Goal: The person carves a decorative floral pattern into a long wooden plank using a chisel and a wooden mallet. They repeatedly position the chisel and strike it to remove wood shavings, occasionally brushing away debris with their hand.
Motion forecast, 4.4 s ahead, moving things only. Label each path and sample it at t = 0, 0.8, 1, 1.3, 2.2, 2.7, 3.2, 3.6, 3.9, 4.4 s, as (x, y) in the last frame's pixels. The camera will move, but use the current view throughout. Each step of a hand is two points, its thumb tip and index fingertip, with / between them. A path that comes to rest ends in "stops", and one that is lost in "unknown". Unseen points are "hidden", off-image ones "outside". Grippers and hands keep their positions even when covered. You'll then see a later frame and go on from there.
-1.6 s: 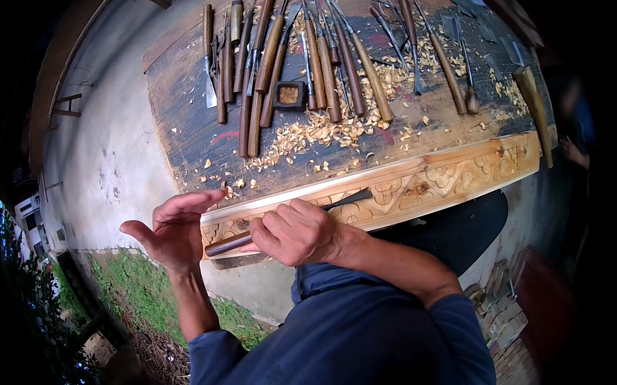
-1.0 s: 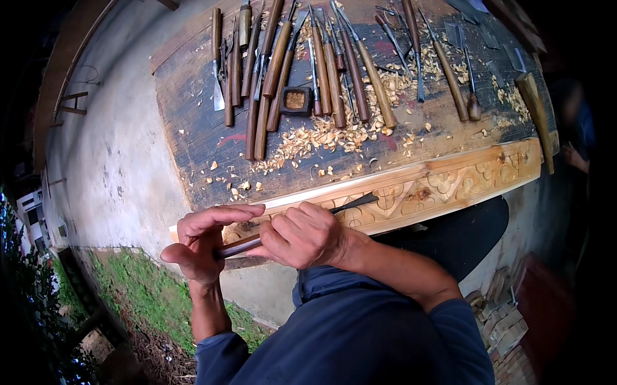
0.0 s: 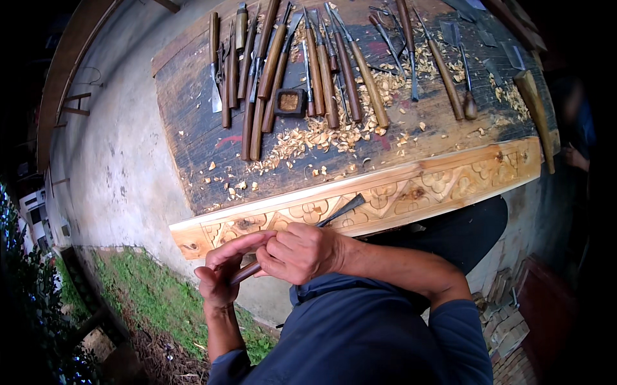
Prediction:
long wooden-handled carving chisel: (297, 241) (294, 242) (297, 240) (298, 237) (305, 236) (308, 262) (297, 246) (291, 233) (290, 227) (291, 223)
left hand: (188, 271)/(258, 236) (155, 262)/(224, 222) (156, 269)/(228, 226) (158, 278)/(236, 231) (158, 275)/(231, 233) (196, 261)/(260, 231) (173, 256)/(239, 226) (171, 250)/(244, 224) (170, 243)/(247, 215) (173, 215)/(255, 217)
right hand: (267, 264)/(273, 249) (263, 265)/(281, 253) (264, 263)/(282, 250) (263, 266)/(283, 252) (263, 267)/(284, 250) (280, 292)/(300, 256) (265, 269)/(282, 257) (254, 257)/(275, 246) (251, 251)/(273, 239) (250, 247)/(266, 231)

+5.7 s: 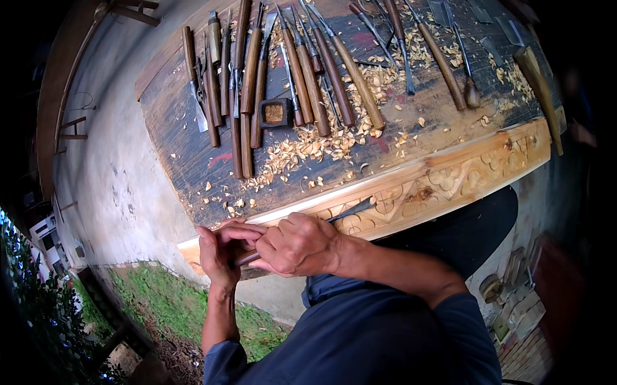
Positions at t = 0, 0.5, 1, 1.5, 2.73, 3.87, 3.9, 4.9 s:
long wooden-handled carving chisel: (304, 232) (338, 259) (502, 197) (334, 73) (443, 242) (439, 258) (440, 258) (446, 250)
left hand: (193, 229)/(255, 233) (260, 229)/(257, 214) (377, 254)/(370, 222) (337, 249)/(303, 205) (374, 278)/(351, 230) (443, 284)/(444, 261) (444, 284)/(444, 261) (456, 275)/(445, 254)
right hand: (260, 261)/(274, 245) (328, 262)/(339, 256) (509, 189)/(496, 164) (303, 81)/(299, 74) (439, 268)/(453, 246) (455, 292)/(460, 278) (455, 291)/(461, 277) (509, 304)/(486, 264)

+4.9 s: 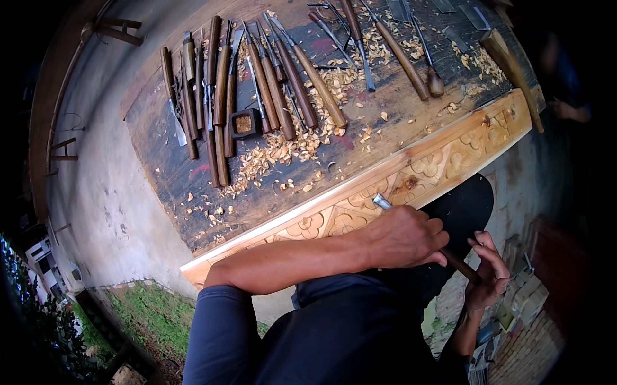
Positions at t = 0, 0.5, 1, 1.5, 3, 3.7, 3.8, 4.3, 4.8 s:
long wooden-handled carving chisel: (428, 241) (429, 241) (396, 262) (392, 267) (404, 259) (426, 243) (429, 237) (392, 263) (383, 263)
left hand: (441, 263)/(427, 244) (442, 265)/(426, 245) (415, 285)/(394, 261) (419, 289)/(394, 265) (423, 279)/(403, 258) (436, 263)/(424, 246) (437, 262)/(426, 245) (414, 291)/(391, 263) (418, 286)/(390, 261)
right hand: (502, 288)/(474, 251) (496, 275)/(477, 249) (401, 302)/(404, 283) (393, 312)/(397, 289) (418, 300)/(421, 281) (452, 275)/(448, 257) (455, 270)/(450, 251) (393, 301)/(395, 283) (383, 305)/(387, 283)

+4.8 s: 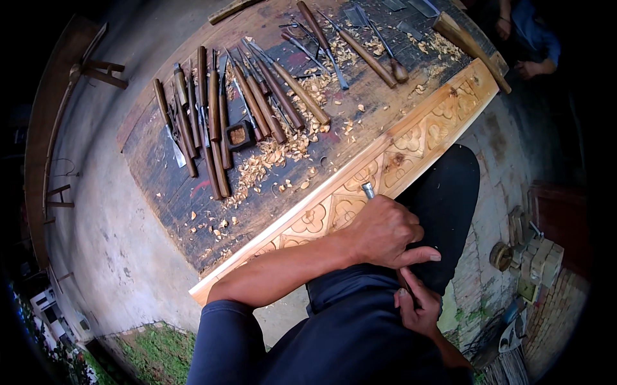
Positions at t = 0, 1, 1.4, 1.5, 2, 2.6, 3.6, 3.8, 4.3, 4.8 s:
long wooden-handled carving chisel: (391, 247) (405, 239) (403, 246) (401, 246) (401, 244) (402, 243) (408, 237) (410, 236) (412, 233) (415, 229)
left hand: (431, 258)/(397, 242) (435, 253)/(404, 238) (430, 269)/(403, 248) (430, 264)/(402, 246) (436, 249)/(404, 244) (436, 248)/(407, 243) (437, 248)/(412, 238) (438, 245)/(413, 236) (438, 241)/(420, 233) (435, 241)/(418, 232)
right hand: (402, 292)/(400, 267) (419, 280)/(417, 257) (416, 286)/(416, 268) (415, 285)/(414, 266) (417, 283)/(416, 264) (421, 281)/(417, 265) (431, 270)/(427, 255) (436, 268)/(430, 256) (442, 262)/(437, 248) (449, 260)/(443, 245)

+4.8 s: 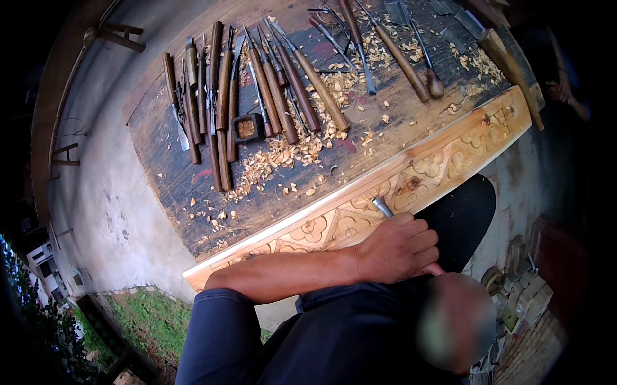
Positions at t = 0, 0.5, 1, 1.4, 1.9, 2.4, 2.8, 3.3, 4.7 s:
long wooden-handled carving chisel: (415, 255) (397, 269) (391, 268) (387, 267) (387, 262) (391, 258) (459, 241) (467, 221) (450, 275)
left hand: (431, 273)/(417, 261) (425, 296)/(402, 275) (428, 293)/(400, 272) (433, 286)/(399, 271) (433, 279)/(396, 267) (430, 275)/(400, 262) (428, 285)/(431, 266) (333, 207)/(321, 176) (376, 255)/(376, 218)
right hand: (439, 291)/(437, 277) (404, 308)/(403, 290) (392, 310)/(393, 289) (388, 308)/(392, 284) (386, 302)/(390, 279) (394, 297)/(397, 276) (444, 281)/(452, 262) (455, 261)/(459, 246) (416, 276)/(438, 259)

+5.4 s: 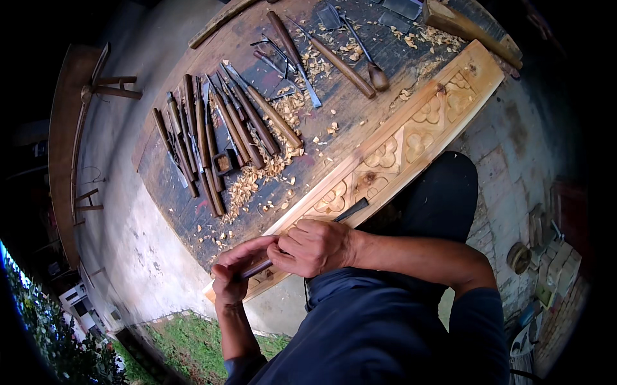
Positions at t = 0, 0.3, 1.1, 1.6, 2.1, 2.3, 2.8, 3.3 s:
left hand: (207, 269)/(267, 240) (189, 261)/(261, 235) (196, 231)/(262, 244) (172, 260)/(245, 239) (175, 265)/(248, 232) (194, 275)/(263, 242) (199, 285)/(271, 250) (208, 270)/(276, 250)
right hand: (286, 254)/(278, 245) (287, 258)/(279, 249) (274, 261)/(284, 245) (280, 262)/(294, 247) (281, 260)/(291, 247) (291, 259)/(290, 251) (285, 272)/(289, 259) (287, 277)/(293, 262)

